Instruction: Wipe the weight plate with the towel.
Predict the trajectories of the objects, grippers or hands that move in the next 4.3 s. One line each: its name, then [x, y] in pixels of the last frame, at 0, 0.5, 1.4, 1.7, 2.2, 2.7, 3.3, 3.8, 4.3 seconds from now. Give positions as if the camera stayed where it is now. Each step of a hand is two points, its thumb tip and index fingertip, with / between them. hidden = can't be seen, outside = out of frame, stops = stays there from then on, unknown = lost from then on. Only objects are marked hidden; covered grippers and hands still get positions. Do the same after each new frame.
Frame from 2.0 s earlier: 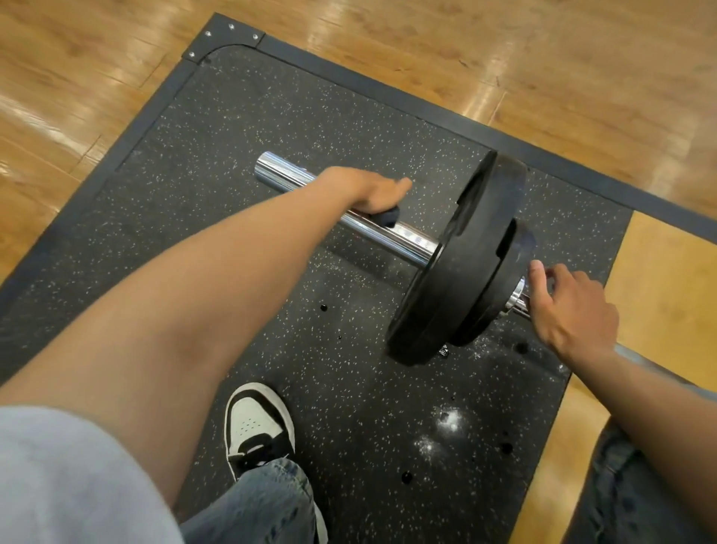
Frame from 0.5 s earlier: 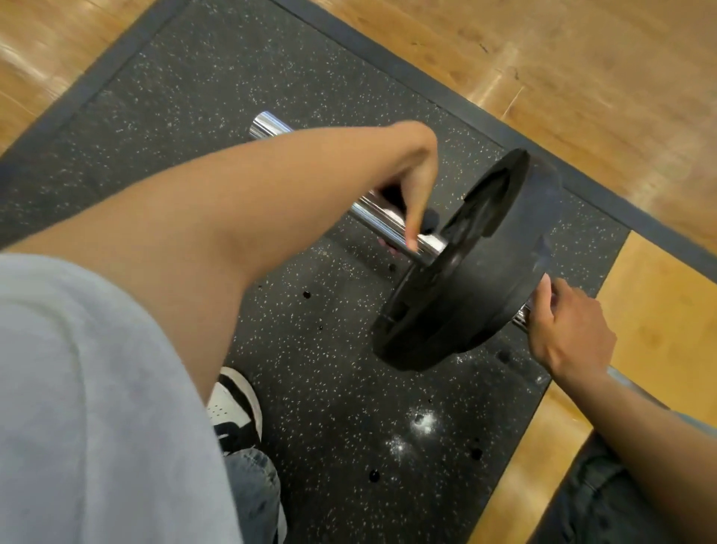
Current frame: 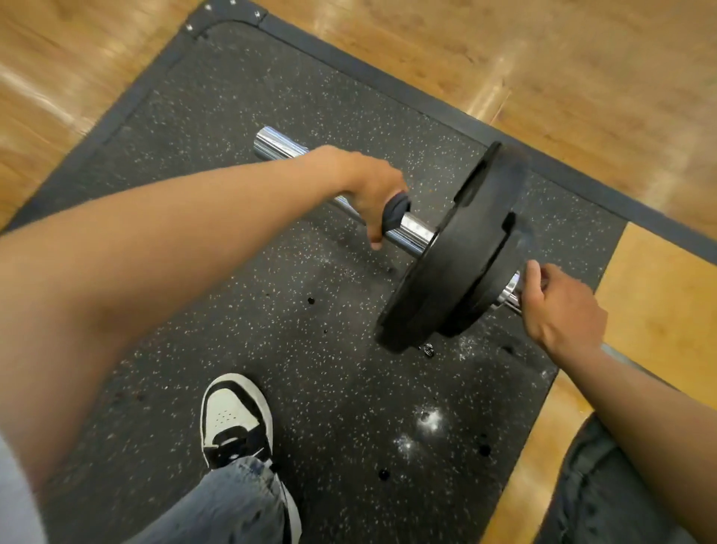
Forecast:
small black and purple towel: [392, 211] [416, 240] [438, 228] [424, 224] [402, 218] [380, 213] [376, 203] [369, 191] [333, 167]
left hand: [379, 256]/[389, 219] [427, 198]/[411, 220] [446, 184]/[419, 211] [444, 194]/[426, 205] [446, 206]/[431, 229] [388, 167]/[368, 192] [370, 159]/[360, 186] [365, 153]/[351, 176] [334, 136]/[328, 147]
right hand: [535, 261]/[536, 290] [538, 255]/[535, 287] [566, 59]/[551, 99] [512, 69]/[539, 74] [505, 83]/[531, 88] [494, 101]/[530, 97] [467, 105]/[515, 111] [455, 103]/[510, 112] [455, 105]/[507, 114]

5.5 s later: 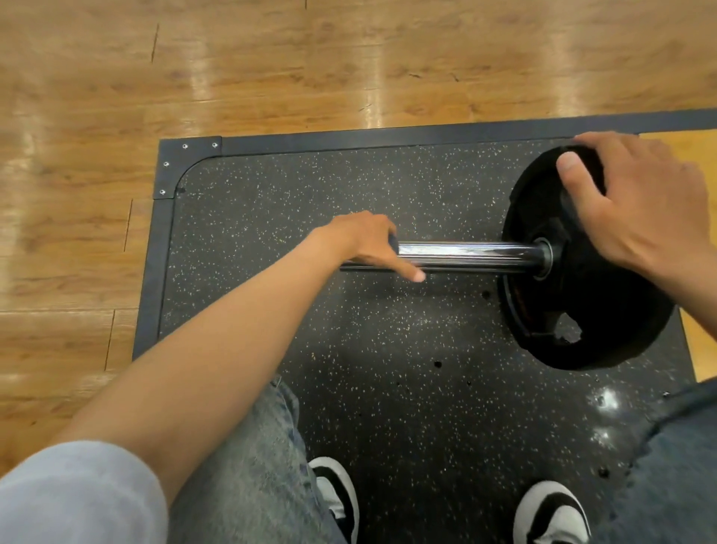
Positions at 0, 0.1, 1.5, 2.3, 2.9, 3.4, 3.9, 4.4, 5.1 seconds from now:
small black and purple towel: [391, 242] [346, 248] [393, 245] [372, 236] [378, 237] [451, 248] [507, 259] [497, 265] [511, 272]
left hand: [422, 275]/[386, 257] [382, 280]/[357, 257] [430, 282]/[412, 255] [429, 266]/[402, 240] [422, 271]/[394, 237] [472, 288]/[446, 251] [565, 307]/[520, 252] [509, 312]/[490, 265] [502, 292]/[515, 239]
right hand: [568, 153]/[585, 139] [564, 154]/[580, 139] [553, 173]/[576, 155] [543, 158]/[572, 147] [539, 163]/[576, 146] [540, 195]/[575, 162] [542, 176]/[570, 152] [539, 183]/[571, 157] [535, 186]/[573, 164]

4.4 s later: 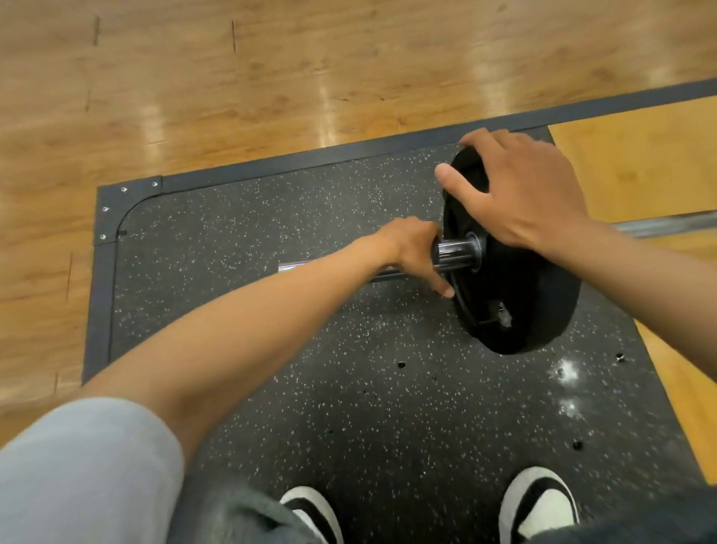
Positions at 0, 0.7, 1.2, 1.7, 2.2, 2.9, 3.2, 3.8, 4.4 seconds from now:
small black and purple towel: [434, 254] [450, 260] [443, 253] hidden hidden [435, 248] [450, 255] [423, 257] [377, 263]
left hand: [451, 296]/[430, 256] [445, 280]/[448, 228] [467, 297]/[452, 248] [471, 226]/[454, 246] [438, 221]/[425, 248] [471, 270]/[427, 250] [461, 289]/[446, 245] [431, 292]/[414, 261] [390, 303]/[369, 275]
right hand: [440, 164]/[470, 141] [436, 168]/[472, 147] [439, 177]/[476, 157] [439, 172]/[476, 159] [440, 173]/[476, 163] [444, 168]/[477, 161] [438, 173]/[476, 160] [439, 175]/[476, 160] [444, 189]/[469, 185]

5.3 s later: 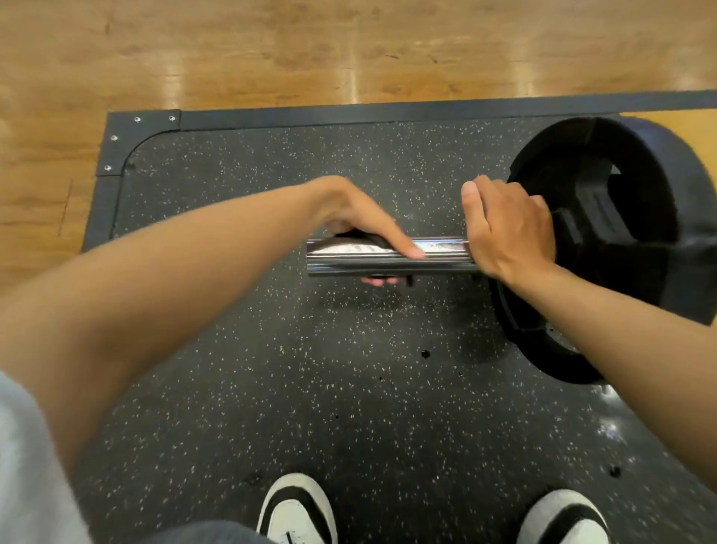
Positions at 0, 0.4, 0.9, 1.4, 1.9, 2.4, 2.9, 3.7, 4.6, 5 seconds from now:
small black and purple towel: [375, 238] [407, 231] [396, 219] [444, 233] [452, 212] [351, 163] [380, 145] [417, 194] [436, 233] [448, 221]
left hand: [420, 268]/[395, 279] [447, 258]/[426, 276] [446, 270]/[416, 266] [445, 268]/[436, 217] [466, 247]/[452, 193] [390, 193]/[357, 170] [385, 78]/[363, 133] [431, 137]/[393, 180] [440, 184]/[421, 214] [546, 168]/[517, 200]
right hand: [473, 183]/[479, 214] [475, 176]/[481, 204] [472, 166]/[480, 192] [474, 151]/[479, 180] [483, 122]/[472, 149] [487, 112]/[475, 122] [496, 63]/[477, 58] [529, 16]/outside [636, 40]/[593, 74] outside/[618, 36]

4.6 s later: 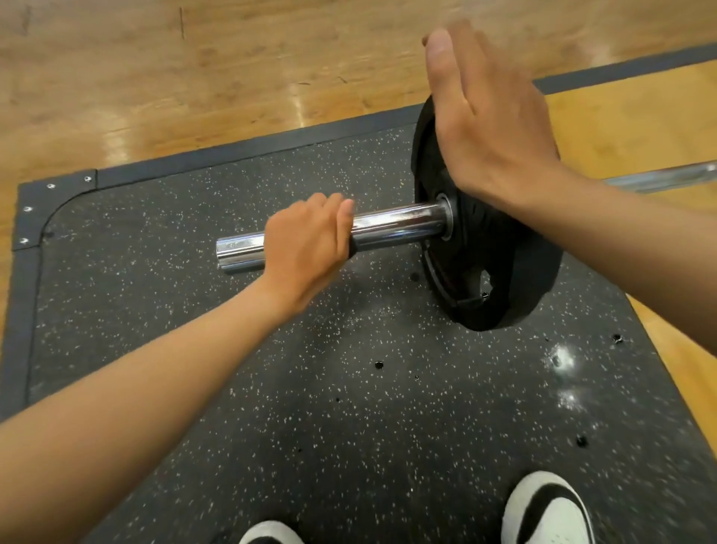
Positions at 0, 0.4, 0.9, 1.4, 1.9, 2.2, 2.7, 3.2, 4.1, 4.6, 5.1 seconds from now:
small black and purple towel: [350, 245] [361, 231] [374, 215] [386, 201] [395, 204] [343, 249] [320, 260] [309, 264] [324, 225] [290, 244] hidden
left hand: [340, 197]/[331, 228] [438, 163]/[424, 198] [413, 160]/[400, 200] [396, 182]/[388, 210] [441, 239]/[416, 248] [366, 229]/[358, 263] [353, 234]/[340, 269] [341, 239]/[332, 268] [370, 186]/[340, 219] [300, 191]/[270, 244] [268, 211]/[263, 245]
right hand: [452, 38]/[436, 73] outside/[445, 37] outside/[427, 25] outside/[416, 35] [428, 33]/[427, 50] [422, 37]/[428, 44] [386, 80]/[414, 64] [391, 103]/[424, 80] [383, 128]/[430, 118] [374, 148]/[418, 148] [374, 191]/[379, 198]

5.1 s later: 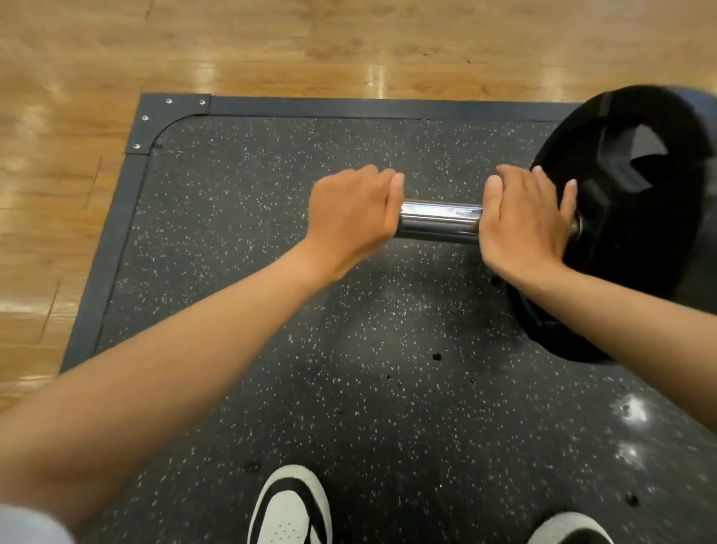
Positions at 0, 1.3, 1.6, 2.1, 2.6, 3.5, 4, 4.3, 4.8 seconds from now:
small black and purple towel: hidden [406, 194] [445, 189] [402, 194] [318, 211] [421, 209] [389, 217] [459, 195] [476, 171]
left hand: [390, 173]/[373, 206] [383, 142]/[374, 186] [520, 178]/[509, 195] [409, 171]/[386, 202] [389, 221]/[366, 246] [475, 250]/[447, 254] [416, 264]/[412, 209] [489, 211]/[465, 188] [487, 90]/[467, 153]
right hand: [500, 181]/[494, 190] [565, 104]/[526, 113] [565, 95]/[513, 119] [544, 132]/[520, 165] [521, 168]/[505, 186] [510, 176]/[498, 184] [504, 175]/[497, 189] [523, 148]/[488, 175] [502, 143]/[470, 163]

